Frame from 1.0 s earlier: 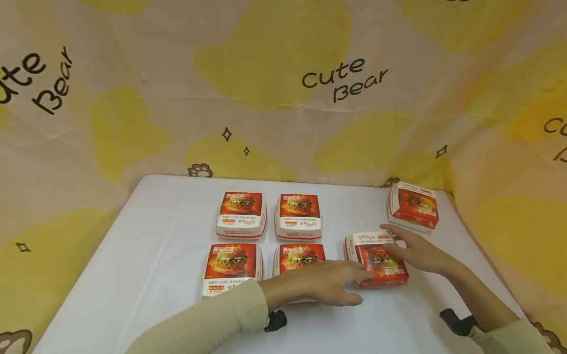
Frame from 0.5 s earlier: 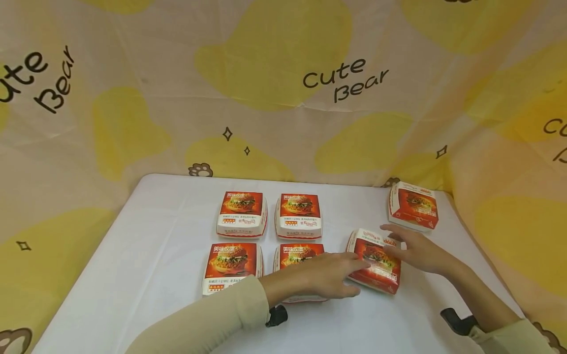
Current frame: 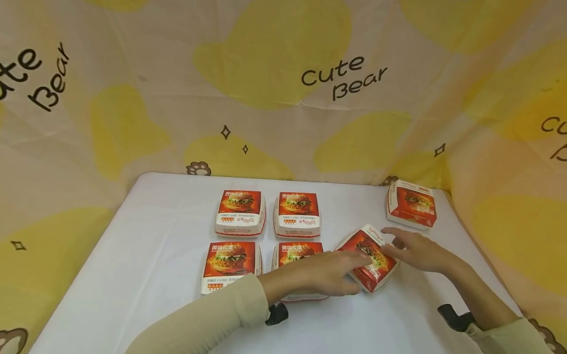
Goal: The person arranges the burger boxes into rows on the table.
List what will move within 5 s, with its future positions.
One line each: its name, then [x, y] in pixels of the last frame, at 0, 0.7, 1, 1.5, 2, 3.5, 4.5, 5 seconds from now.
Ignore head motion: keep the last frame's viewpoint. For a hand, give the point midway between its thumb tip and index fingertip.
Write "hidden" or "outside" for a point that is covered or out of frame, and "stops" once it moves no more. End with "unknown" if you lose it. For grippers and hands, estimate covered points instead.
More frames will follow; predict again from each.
left hand: [365, 277] [364, 274] [362, 276] [361, 268] [360, 270] [357, 277] [356, 242] [344, 207]
right hand: [378, 242] [372, 238] [372, 238] [372, 242] [370, 235] [373, 249] [395, 212] [417, 188]

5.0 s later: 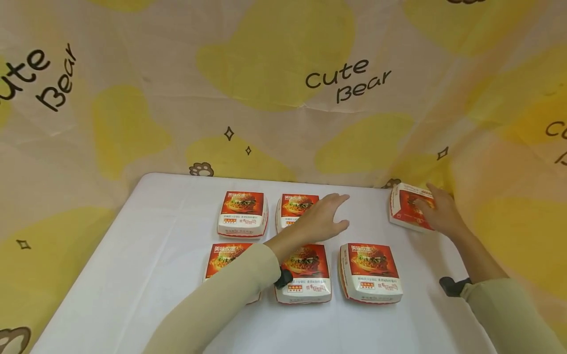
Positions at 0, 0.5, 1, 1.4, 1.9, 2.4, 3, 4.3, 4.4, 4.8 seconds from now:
red and white burger box: [414, 207] [411, 207] [398, 206] [390, 207] [377, 209] [367, 213] [364, 213] stops
left hand: [346, 209] [348, 201] [353, 202] [355, 206] [355, 213] [356, 228] [353, 222] [357, 228] stops
right hand: [420, 191] [411, 200] [404, 205] [398, 203] [384, 208] [373, 211] stops

